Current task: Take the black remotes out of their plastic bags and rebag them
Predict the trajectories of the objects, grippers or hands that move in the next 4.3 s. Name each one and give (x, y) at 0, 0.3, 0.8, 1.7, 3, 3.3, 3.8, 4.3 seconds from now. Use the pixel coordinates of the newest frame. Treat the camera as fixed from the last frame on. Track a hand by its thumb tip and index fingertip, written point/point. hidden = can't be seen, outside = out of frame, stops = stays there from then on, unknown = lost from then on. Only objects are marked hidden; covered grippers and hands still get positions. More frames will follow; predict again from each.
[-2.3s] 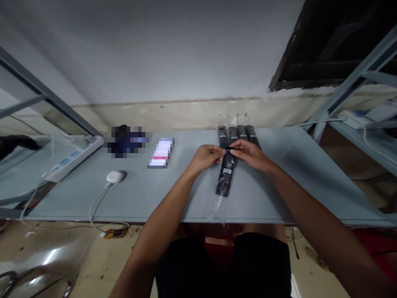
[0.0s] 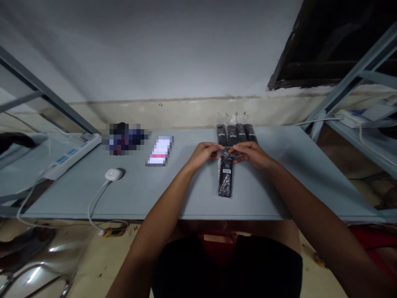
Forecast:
black remote control: (226, 175) (228, 172) (247, 152) (268, 140) stops
clear plastic bag: (226, 173) (228, 170) (246, 149) (267, 138) stops
black remote control: (251, 134) (251, 134) (251, 134) (249, 136) (224, 146) (220, 138) (216, 135) (223, 146)
clear plastic bag: (250, 132) (250, 132) (250, 132) (249, 133) (223, 146) (219, 137) (214, 134) (215, 140)
left hand: (222, 149)/(224, 150) (228, 156)/(224, 147) (223, 149)/(222, 146) (222, 149)/(224, 149) (223, 145)/(220, 144) (210, 133)/(204, 127) (202, 126)/(202, 122) (202, 126)/(203, 120)
right hand: (232, 149)/(230, 152) (228, 156)/(230, 150) (243, 142)/(244, 133) (253, 148)/(252, 139) (233, 146)/(230, 145) (245, 135)/(245, 134) (235, 142)/(231, 145) (233, 155)/(230, 152)

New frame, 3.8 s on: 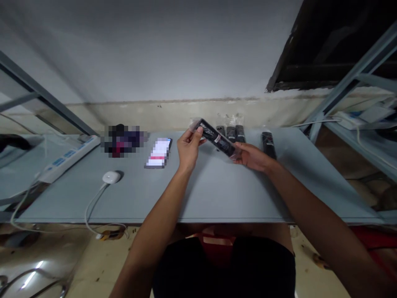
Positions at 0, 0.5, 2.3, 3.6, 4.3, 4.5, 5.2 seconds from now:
black remote control: (216, 138) (226, 149) (242, 138) (226, 149) (227, 145) stops
clear plastic bag: (214, 137) (216, 142) (217, 159) (217, 166) stops
left hand: (202, 128)/(202, 124) (202, 128)/(202, 123) (221, 164)/(226, 154) (216, 154)/(220, 144) (205, 150)/(211, 141) stops
right hand: (235, 144)/(231, 147) (233, 157)/(230, 155) (234, 149)/(235, 141) (232, 151)/(233, 144) (237, 149)/(237, 141) stops

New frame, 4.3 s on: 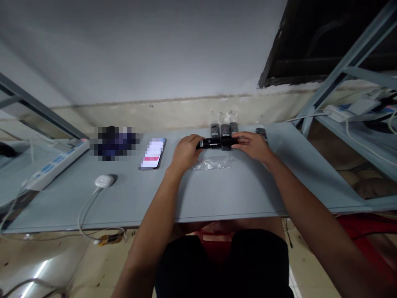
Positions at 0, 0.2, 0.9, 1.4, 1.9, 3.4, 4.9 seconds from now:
black remote control: (217, 143) (217, 143) (218, 144) (218, 143) (219, 145) (237, 137) (213, 183)
clear plastic bag: (211, 166) (211, 166) (211, 166) (211, 166) (211, 166) (211, 163) (213, 185)
left hand: (200, 149)/(205, 139) (201, 149)/(205, 140) (201, 150)/(206, 141) (201, 150)/(206, 141) (208, 150)/(213, 140) (223, 164)/(223, 149) (219, 149)/(217, 153)
right hand: (232, 147)/(231, 138) (232, 147)/(231, 135) (232, 149)/(230, 138) (231, 148)/(229, 135) (230, 140)/(228, 141) (230, 142)/(253, 117) (220, 154)/(221, 160)

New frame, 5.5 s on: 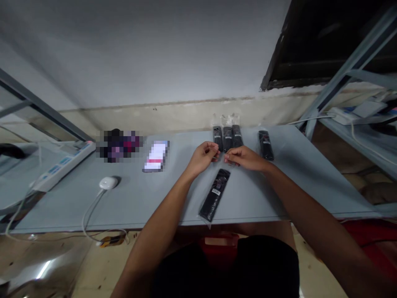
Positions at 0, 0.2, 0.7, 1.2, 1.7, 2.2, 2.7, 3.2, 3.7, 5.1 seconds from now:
black remote control: (215, 195) (215, 192) (214, 189) (219, 184) (219, 184) (227, 170) (252, 141) (250, 134) stops
clear plastic bag: (216, 189) (217, 187) (218, 182) (221, 175) (221, 179) (228, 167) (252, 139) (250, 130) stops
black remote control: (237, 137) (237, 137) (237, 137) (237, 137) (237, 137) (237, 137) (237, 137) (231, 138) hidden (223, 149)
clear plastic bag: (236, 133) (236, 133) (236, 133) (236, 133) (236, 133) (236, 133) (236, 133) (231, 134) (203, 154) (211, 145)
left hand: (220, 147)/(218, 148) (225, 158)/(223, 157) (223, 155)/(219, 157) (225, 153)/(220, 156) (216, 151)/(221, 152) (223, 156)/(220, 150) (217, 152)/(218, 151) (216, 152)/(219, 152) (218, 140)/(224, 148) (186, 128)/(190, 125)
right hand: (224, 157)/(225, 164) (225, 155)/(226, 159) (230, 144)/(228, 141) (226, 152)/(223, 154) (231, 151)/(226, 154) (232, 153)/(232, 144) (248, 132)/(246, 132) (237, 148)/(233, 147) (225, 151)/(219, 150) (231, 155)/(226, 153)

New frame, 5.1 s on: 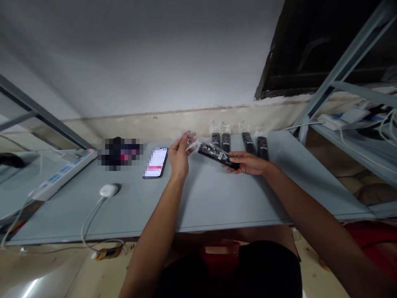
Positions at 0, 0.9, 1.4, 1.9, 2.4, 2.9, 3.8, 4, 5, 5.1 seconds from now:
black remote control: (219, 156) (229, 153) (235, 147) (221, 151) (219, 156) (214, 154) (215, 154) (216, 154) (222, 160) (221, 161)
clear plastic bag: (210, 151) (193, 164) (197, 169) (210, 177) stops
left hand: (186, 136)/(189, 133) (210, 165)/(216, 154) (218, 172)/(225, 163) (227, 170)/(230, 157) (212, 161)/(217, 151) (202, 158)/(206, 148) (202, 158)/(206, 150) (201, 158)/(206, 150) (213, 162)/(218, 153) (215, 163)/(220, 154)
right hand: (229, 160)/(224, 159) (238, 149)/(241, 150) (232, 154)/(232, 145) (229, 152)/(230, 150) (228, 157)/(229, 152) (234, 153)/(237, 152) (234, 157)/(232, 145) (234, 156)/(232, 145) (228, 153)/(230, 158) (228, 153)/(231, 158)

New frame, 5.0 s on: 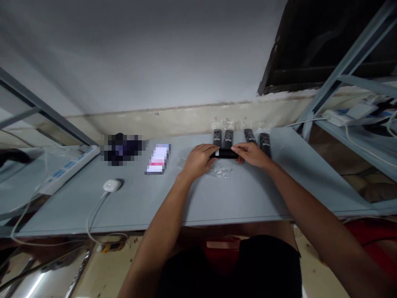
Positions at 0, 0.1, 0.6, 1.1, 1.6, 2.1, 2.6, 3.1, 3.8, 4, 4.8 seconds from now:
black remote control: (224, 153) (224, 154) (230, 156) (240, 143) (234, 144) (230, 146) (228, 153) (226, 159) (219, 194) (220, 188) (221, 190)
clear plastic bag: (213, 172) (213, 172) (213, 172) (208, 167) (206, 164) (209, 165) (214, 182) (217, 194) (220, 188) (222, 181) (222, 183)
left hand: (214, 158)/(220, 149) (216, 159)/(222, 150) (223, 158)/(231, 150) (220, 174)/(225, 162) (220, 164)/(219, 150) (224, 162)/(223, 147) (221, 156)/(222, 153) (223, 157)/(221, 159) (224, 152)/(221, 155) (223, 149)/(219, 153) (228, 157)/(222, 152)
right hand: (230, 149)/(231, 155) (230, 149)/(232, 155) (230, 156)/(225, 151) (236, 149)/(240, 130) (231, 146)/(249, 126) (227, 148)/(244, 128) (231, 153)/(233, 131) (229, 157)/(227, 138) (226, 168)/(226, 169) (227, 155)/(227, 163) (228, 155)/(233, 152)

